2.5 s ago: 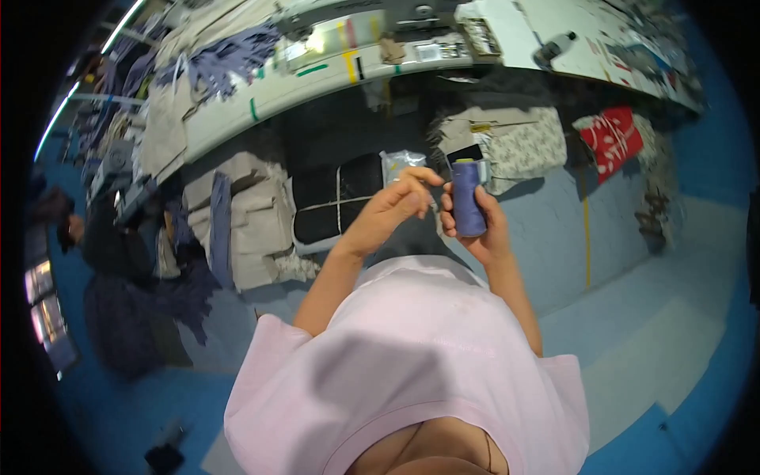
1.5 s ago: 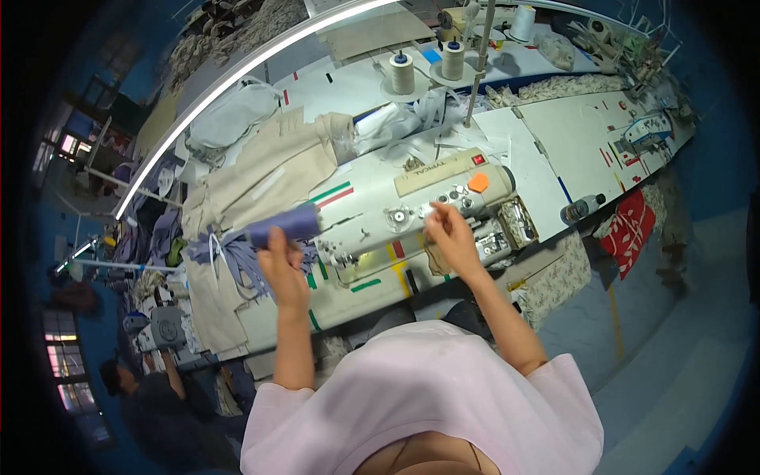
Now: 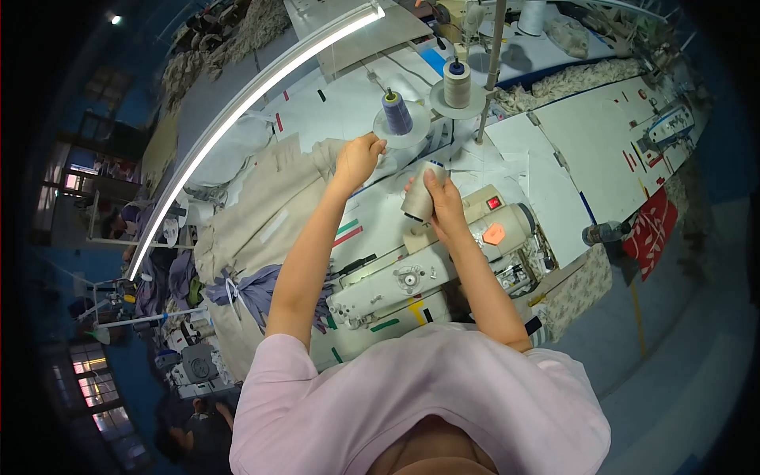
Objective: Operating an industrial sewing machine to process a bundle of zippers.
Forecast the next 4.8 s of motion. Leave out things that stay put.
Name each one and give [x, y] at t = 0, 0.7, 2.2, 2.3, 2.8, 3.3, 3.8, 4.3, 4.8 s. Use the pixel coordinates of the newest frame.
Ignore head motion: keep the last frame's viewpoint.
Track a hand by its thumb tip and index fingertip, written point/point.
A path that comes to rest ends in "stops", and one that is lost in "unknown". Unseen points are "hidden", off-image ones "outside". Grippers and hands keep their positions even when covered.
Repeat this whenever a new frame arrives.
beige thread cone: [423, 192] [397, 163] [418, 197] stops
left hand: [385, 145]/[374, 146] [377, 152]/[374, 159] [358, 183]/[371, 192] [360, 182]/[373, 191] [371, 182]/[383, 190] [381, 180]/[384, 184] [358, 170]/[359, 163] [376, 137]/[372, 119] [336, 153]/[342, 150]
right hand: [427, 169]/[421, 172] [384, 172]/[411, 146] [410, 189]/[408, 182] [409, 189]/[405, 183] [385, 201]/[384, 195] [396, 205]/[397, 202] [388, 178]/[377, 175] [386, 134]/[383, 133] [380, 120]/[384, 117]

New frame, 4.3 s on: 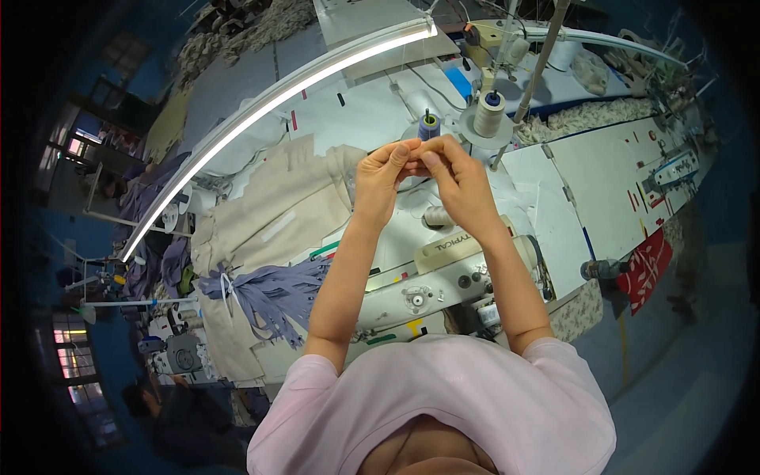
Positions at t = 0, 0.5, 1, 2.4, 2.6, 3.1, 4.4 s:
left hand: [413, 157]/[411, 138] [373, 168]/[378, 166] [328, 264]/[344, 274] [364, 294]/[359, 292] [361, 300]/[359, 299] [365, 321]/[366, 320] [390, 385]/[391, 384]
right hand: [426, 157]/[423, 156] [420, 142]/[425, 140] [439, 296]/[435, 287] [405, 312]/[403, 309] [408, 311]/[406, 308] [402, 315]/[400, 311] [404, 355]/[396, 349]

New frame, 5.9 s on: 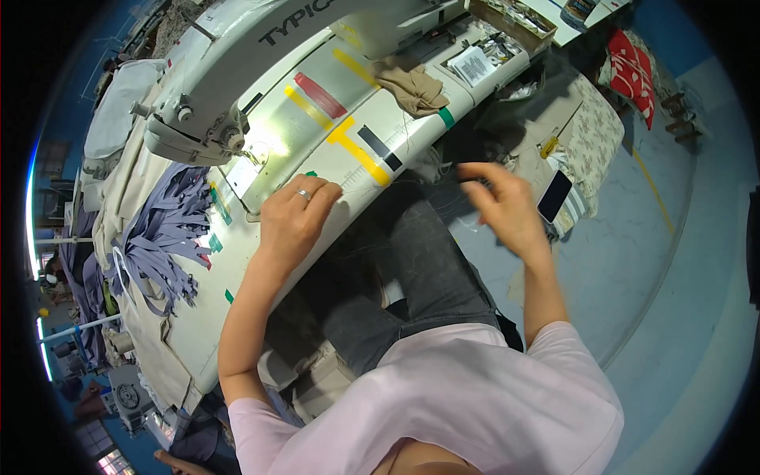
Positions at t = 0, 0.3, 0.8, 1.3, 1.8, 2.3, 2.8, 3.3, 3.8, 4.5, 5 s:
metal thread snips: hidden hidden hidden [477, 38] [538, 77] [401, 296] [396, 337] [378, 228] hidden hidden hidden
left hand: [330, 196]/[334, 189] [347, 201]/[352, 191] [334, 182]/[335, 175] [335, 178]/[334, 174] [336, 180]/[334, 173] [353, 197]/[352, 192] [352, 196]/[348, 192] [356, 205]/[353, 197] [341, 184]/[336, 181] [297, 186]/[295, 181] [291, 181]/[288, 175]
right hand: [470, 191]/[468, 163] [394, 196]/[393, 192] [520, 90]/[514, 79] [492, 40]/[484, 35] [544, 91]/[544, 88] [382, 234]/[360, 266] [376, 311]/[366, 334] [379, 199]/[354, 202] [424, 236]/[422, 220] [474, 220]/[472, 218] [482, 202]/[474, 195]

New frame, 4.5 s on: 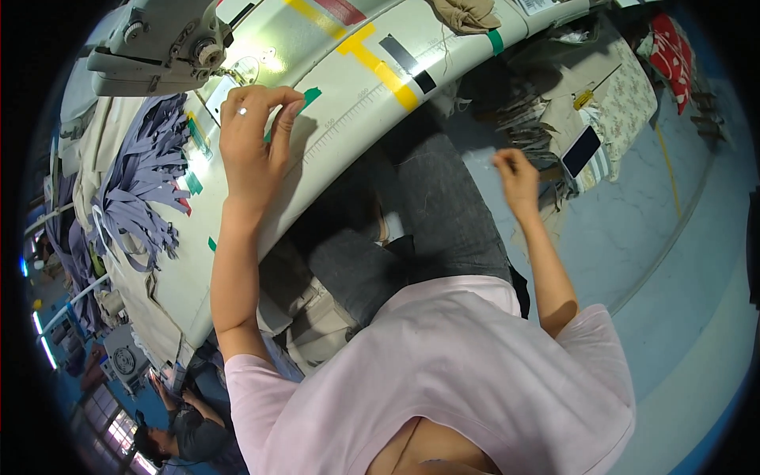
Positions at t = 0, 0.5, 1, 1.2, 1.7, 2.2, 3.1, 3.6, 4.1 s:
left hand: [297, 104]/[294, 98] [289, 99]/[285, 91] [303, 99]/[300, 91] [295, 106]/[293, 99] [247, 123]/[245, 125] [237, 112]/[240, 109] [243, 80]/[239, 80] stops
right hand: [498, 161]/[497, 158] [510, 143]/[502, 134] [457, 152]/[459, 140] [487, 135]/[484, 129] [494, 81]/[494, 69] [574, 8]/[549, 7] [300, 43]/[313, 41] [277, 63]/[291, 49] [274, 65]/[277, 55]

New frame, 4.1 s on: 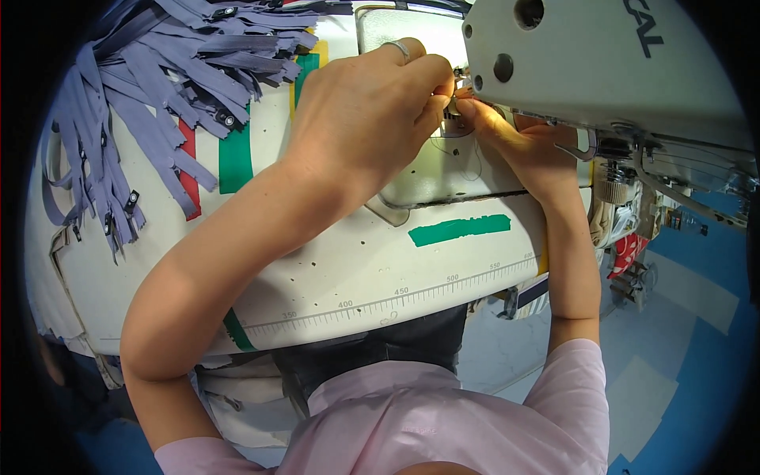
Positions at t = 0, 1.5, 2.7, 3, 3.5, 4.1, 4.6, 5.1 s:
left hand: [437, 96]/[424, 91] [439, 96]/[424, 90] [423, 102]/[416, 91] [425, 99]/[416, 91] [436, 95]/[428, 90] [437, 97]/[422, 88] [392, 60]/[405, 60] [447, 111]/[421, 97]
right hand: [462, 115]/[464, 100] [464, 112]/[463, 98] [445, 110]/[456, 91] [446, 111]/[462, 100] [462, 116]/[466, 100] [464, 106]/[467, 95] [543, 101]/[552, 105] [532, 70]/[522, 70]

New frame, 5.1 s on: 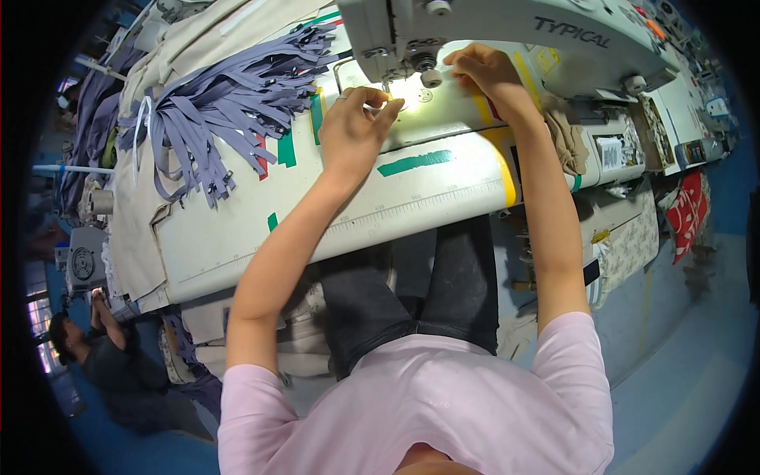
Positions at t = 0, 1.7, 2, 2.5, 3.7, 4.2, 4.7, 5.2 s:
metal bobbin case: hidden hidden hidden hidden hidden [499, 262] [512, 279] [534, 214]
left hand: [397, 104]/[383, 102] [373, 176]/[376, 170] [360, 222]/[360, 212] [355, 223]/[360, 213] [359, 212]/[360, 199] [495, 262]/[502, 246] [510, 282]/[531, 264] [535, 221]/[535, 205]
right hand: [453, 59]/[454, 63] [451, 83]/[461, 74] [455, 80]/[469, 77] [459, 97]/[455, 97] [436, 87]/[433, 75] [508, 269]/[513, 257] [519, 276]/[507, 258] [556, 278]/[568, 246]

